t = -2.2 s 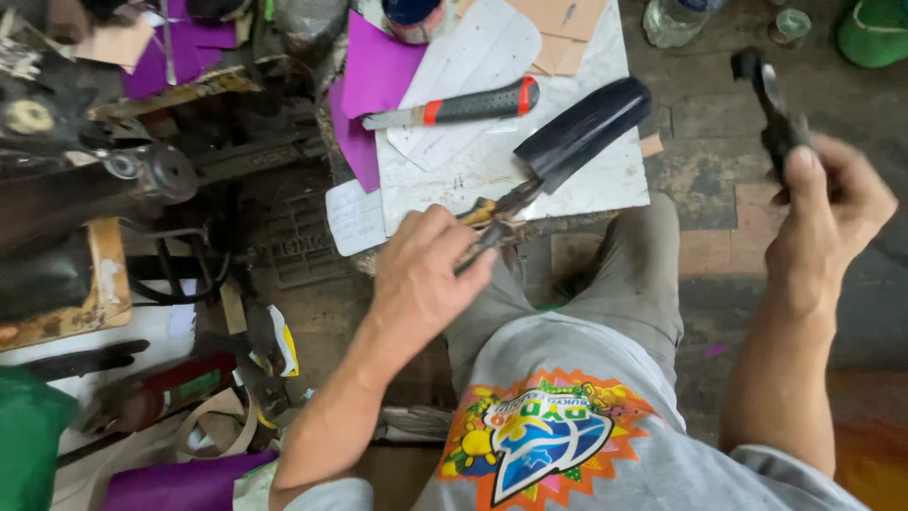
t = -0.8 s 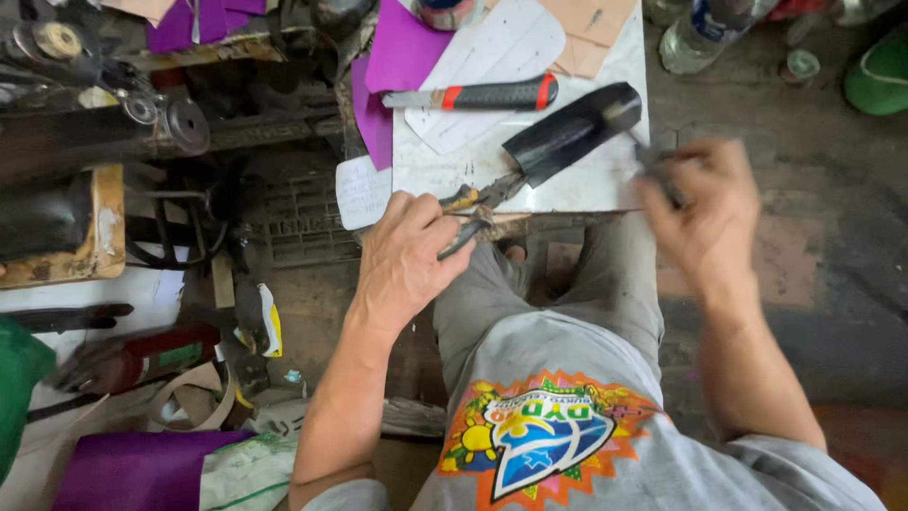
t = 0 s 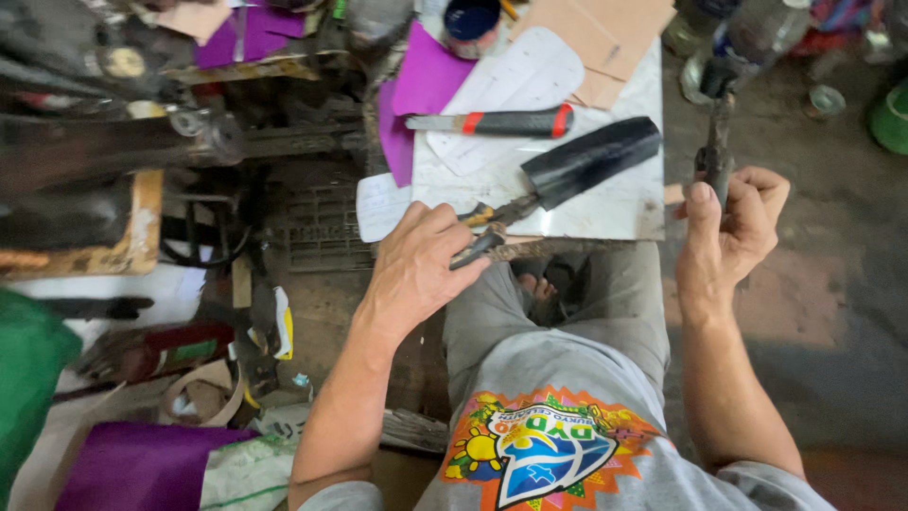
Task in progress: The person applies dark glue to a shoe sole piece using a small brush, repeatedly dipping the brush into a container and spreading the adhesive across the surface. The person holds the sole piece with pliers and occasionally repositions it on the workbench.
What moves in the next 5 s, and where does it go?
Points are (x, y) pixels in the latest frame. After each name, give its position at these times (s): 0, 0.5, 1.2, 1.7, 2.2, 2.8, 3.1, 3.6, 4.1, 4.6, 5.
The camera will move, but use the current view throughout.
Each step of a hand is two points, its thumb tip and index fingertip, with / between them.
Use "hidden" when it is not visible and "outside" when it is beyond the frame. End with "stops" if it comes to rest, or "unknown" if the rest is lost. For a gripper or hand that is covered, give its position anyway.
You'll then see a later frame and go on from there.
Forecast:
pliers with yellow and black handles: (490, 227) (460, 218) (310, 107) (244, 38) (231, 20) (234, 9) (232, 2) outside outside outside (348, 100)
dark sponge-tipped glue brush: (717, 142) (690, 128) (681, 133) (680, 127) (677, 130) (676, 131) (674, 131) (673, 129) (668, 129) (669, 131) (713, 126)
curved black sole piece: (590, 160) (570, 161) (556, 174) stops
left hand: (486, 259)/(458, 252) (463, 245)/(435, 244) (323, 151)/(323, 162) (258, 43)/(274, 60) (234, 17)/(253, 32) outside/(252, 17) outside/(251, 14) outside/(256, 19) outside/(254, 15) (267, 14)/(266, 30) (334, 139)/(338, 125)
right hand: (701, 183)/(689, 208) (685, 160)/(675, 172) (678, 161)/(671, 177) (675, 160)/(665, 177) (673, 163)/(662, 183) (671, 163)/(664, 177) (668, 162)/(664, 179) (666, 159)/(664, 181) (664, 160)/(661, 178) (664, 160)/(658, 178) (717, 153)/(697, 165)

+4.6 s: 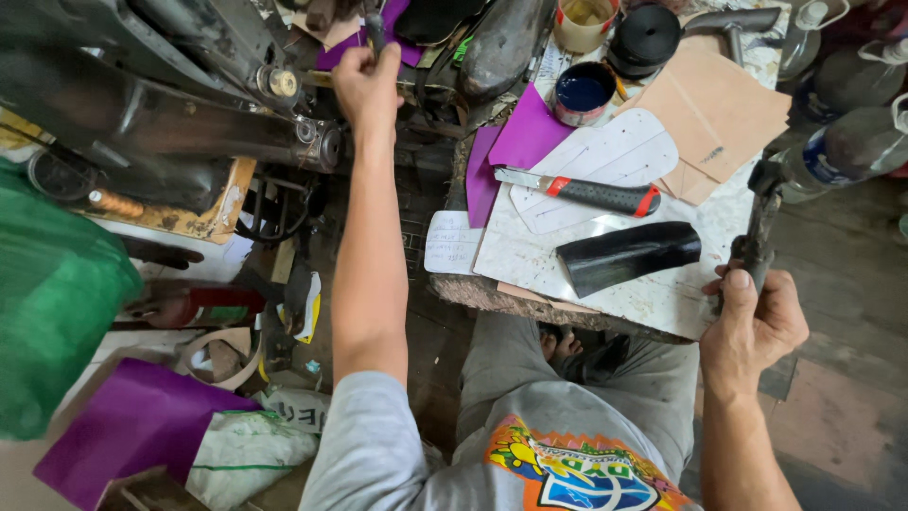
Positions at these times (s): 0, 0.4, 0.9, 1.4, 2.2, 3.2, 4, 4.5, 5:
pliers with yellow and black handles: (375, 28) (453, 147) (580, 325) (581, 324) (593, 309) (599, 311) (607, 306) (605, 304) (614, 311)
dark sponge-tipped glue brush: (753, 244) (803, 254) (675, 87) (603, 88) (845, 326) (732, 358) (722, 371) (817, 346) (730, 340)
dark blue-grey sole piece: hidden (518, 61) (718, 300) (692, 298) (714, 275) (718, 279) (729, 274) (723, 273) (735, 277)
left hand: (394, 47)/(389, 59) (431, 180)/(437, 165) (549, 344)/(556, 335) (555, 342)/(558, 336) (570, 329)/(570, 321) (573, 332)/(573, 323) (583, 324)/(584, 316) (580, 322)/(581, 313) (599, 328)/(583, 324)
right hand: (742, 272)/(729, 285) (802, 282)/(776, 286) (666, 105)/(690, 90) (620, 93)/(628, 90) (833, 343)/(845, 353) (729, 385)/(742, 378) (725, 397)/(739, 389) (805, 367)/(817, 375) (720, 364)/(734, 358)

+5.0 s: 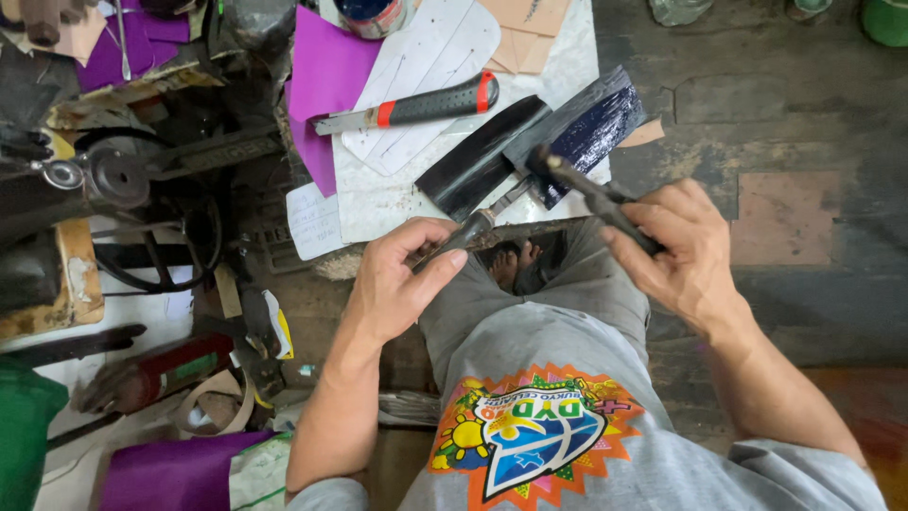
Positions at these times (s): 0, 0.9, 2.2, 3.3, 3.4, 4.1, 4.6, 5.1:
dark sponge-tipped glue brush: (603, 203) (625, 210) (625, 173) (647, 166) (627, 175) (639, 148) (600, 210) (622, 181)
left hand: (464, 249)/(454, 250) (460, 252)/(461, 245) (471, 274)/(462, 260) (468, 273)/(458, 257) stops
right hand: (601, 231)/(613, 219) (622, 236)/(641, 228) (623, 210)/(640, 197) (642, 194)/(662, 181) (636, 202)/(652, 188) (635, 174)/(656, 170) (605, 232)/(622, 221) (618, 212)/(638, 203)

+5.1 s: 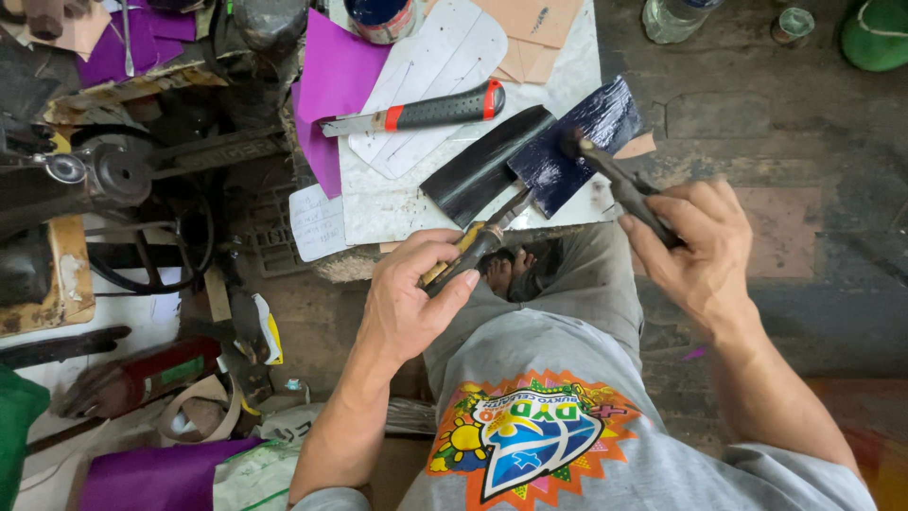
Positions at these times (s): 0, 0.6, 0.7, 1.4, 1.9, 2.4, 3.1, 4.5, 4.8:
pliers with yellow and black handles: (482, 237) (469, 241) (467, 239) (387, 184) (238, 27) (122, 26) (252, 56) outside (298, 156)
dark sponge-tipped glue brush: (626, 192) (689, 156) (667, 177) (675, 160) (583, 149) (573, 150) (570, 150) (570, 150) (578, 147)
dark blue-grey sole piece: (575, 146) (565, 144) (555, 144) (482, 37) hidden hidden hidden hidden hidden
left hand: (473, 274)/(463, 261) (454, 275)/(450, 270) (453, 272)/(452, 269) (370, 221)/(379, 196) (217, 32)/(235, 53) (100, 22)/(137, 50) (237, 59)/(255, 72) outside (287, 193)/(288, 196)
right hand: (621, 222)/(641, 213) (683, 180)/(696, 185) (667, 212)/(687, 216) (675, 194)/(679, 213) (585, 181)/(594, 192) (573, 185)/(586, 187) (570, 185)/(584, 185) (569, 190)/(581, 187) (577, 186)/(590, 189)

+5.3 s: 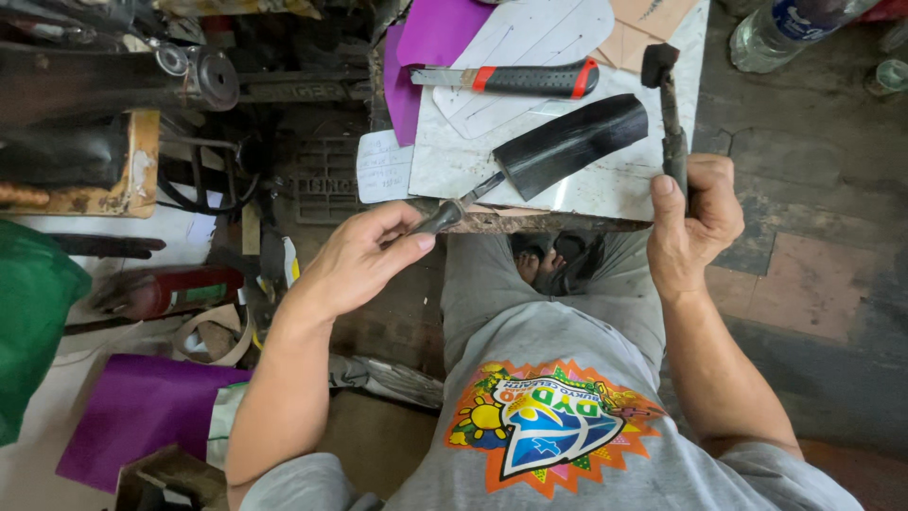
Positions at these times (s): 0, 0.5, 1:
dark sponge-tipped glue brush: (672, 138) (672, 139) (719, 140)
curved black sole piece: (570, 145) (575, 144) (590, 93)
left hand: (428, 239)/(424, 241) (435, 233)/(434, 236) (415, 218)/(436, 214)
right hand: (665, 176)/(668, 178) (663, 175)/(667, 178) (712, 185)/(703, 192)

